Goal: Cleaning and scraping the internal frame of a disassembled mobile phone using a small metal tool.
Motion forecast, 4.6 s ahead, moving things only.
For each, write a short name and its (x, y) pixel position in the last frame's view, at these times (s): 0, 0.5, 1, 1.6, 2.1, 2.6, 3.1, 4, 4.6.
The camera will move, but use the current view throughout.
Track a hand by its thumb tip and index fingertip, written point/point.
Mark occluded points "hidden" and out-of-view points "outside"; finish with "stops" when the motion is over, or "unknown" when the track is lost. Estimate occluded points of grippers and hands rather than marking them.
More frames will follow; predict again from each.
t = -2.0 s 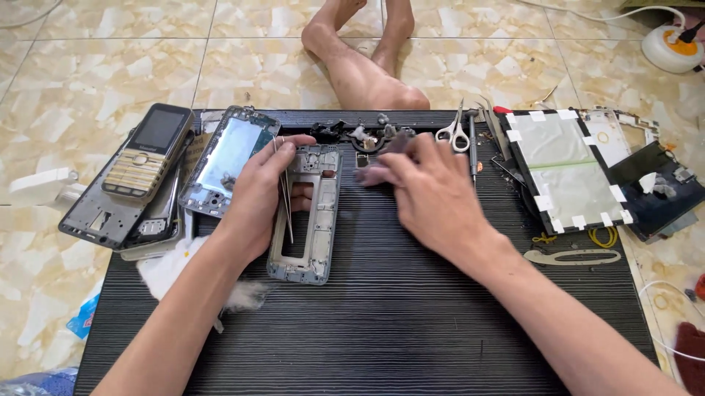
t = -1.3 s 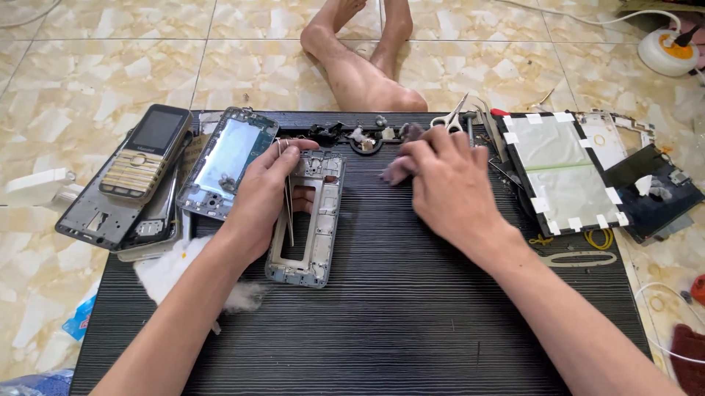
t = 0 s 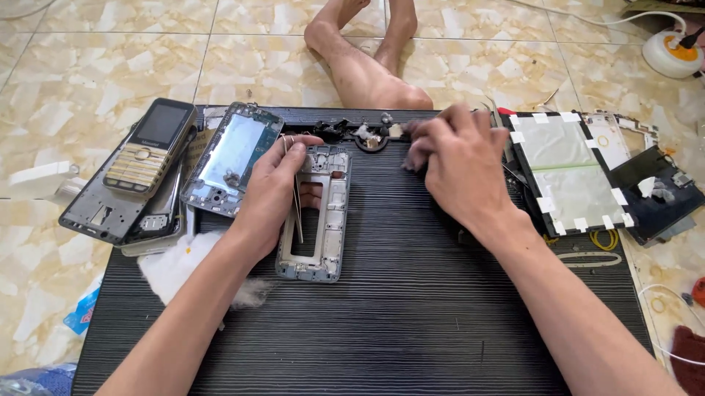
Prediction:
gray phone internal frame: (314, 215) (316, 219) (316, 220) (303, 219) (319, 192) (326, 201) (305, 202) (355, 219) (362, 213)
metal tweezers: (296, 196) (298, 199) (298, 198) (287, 194) (307, 195) (307, 192) (280, 189) (339, 198) (347, 194)
pink cleaning cloth: (416, 152) (433, 155) (412, 161) (365, 175) hidden hidden hidden (442, 152) (481, 161)
left hand: (297, 145)/(320, 141) (300, 148)/(323, 145) (304, 150)/(326, 146) (293, 142)/(316, 138) (311, 133)/(334, 127) (303, 142)/(327, 131) (279, 136)/(306, 128) (342, 151)/(365, 145) (348, 143)/(367, 135)
right hand: (434, 150)/(418, 138) (452, 160)/(428, 163) (437, 176)/(418, 168) (365, 191)/(356, 180) (324, 241)/(324, 223) (332, 244)/(322, 232) (325, 224)/(309, 189) (467, 178)/(441, 184) (487, 226)/(465, 221)

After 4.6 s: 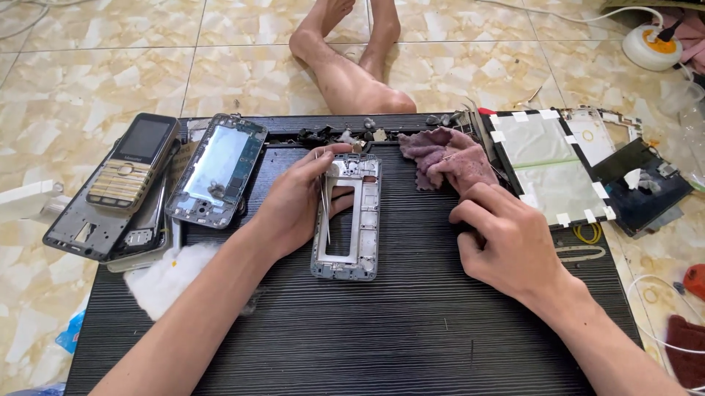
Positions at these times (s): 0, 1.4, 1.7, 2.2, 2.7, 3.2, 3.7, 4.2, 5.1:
gray phone internal frame: (348, 218) (349, 203) (363, 194) (365, 197) (360, 194) (359, 195) (343, 200) (349, 200) (346, 208)
metal tweezers: (325, 199) (312, 195) (303, 191) (291, 193) (278, 196) stops
left hand: (332, 149)/(351, 141) (305, 139)/(336, 122) (303, 147)/(304, 129) (306, 171)/(300, 139) (359, 167)/(338, 137) (345, 168)/(338, 142) (328, 143)/(333, 109) (365, 189)/(366, 119) (359, 199)/(364, 123)
right hand: (471, 227)/(449, 222) (361, 149)/(355, 159) (380, 144)/(376, 150) (380, 149)/(378, 156) (376, 155)/(373, 144) (381, 157)/(391, 127) (360, 153)/(363, 138) (372, 159)/(367, 147) (364, 166)/(371, 153)

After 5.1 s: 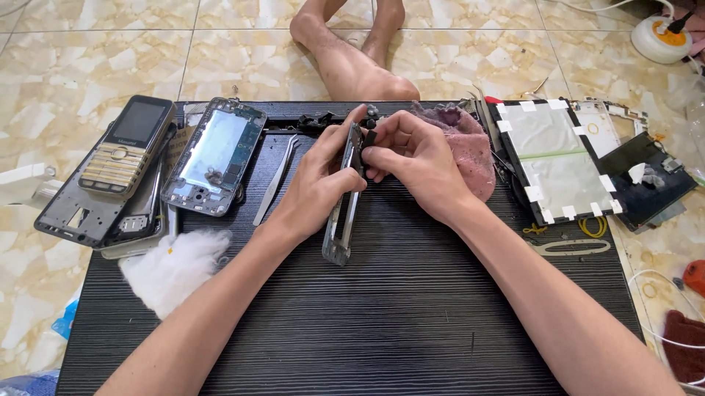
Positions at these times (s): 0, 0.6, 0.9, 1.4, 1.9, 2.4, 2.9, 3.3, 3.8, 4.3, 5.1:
left hand: (358, 187)/(365, 108) (361, 189)/(369, 107) (360, 191)/(369, 108) (361, 192)/(370, 108) (359, 193)/(369, 108) (354, 188)/(368, 111) (354, 190)/(370, 114) (354, 192)/(369, 115) (351, 191)/(369, 123) (347, 187)/(358, 115) (348, 189)/(361, 116)

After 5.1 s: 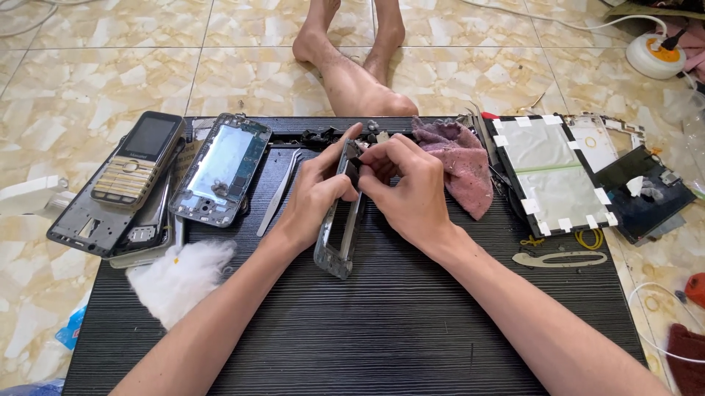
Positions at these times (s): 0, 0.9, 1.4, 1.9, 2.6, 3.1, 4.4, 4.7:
right hand: (368, 169)/(364, 161) (368, 168)/(363, 162) (368, 169)/(366, 163) (376, 162)/(374, 151) (377, 170)/(372, 146) (369, 166)/(365, 159) (367, 167)/(360, 163) (364, 165)/(359, 163)

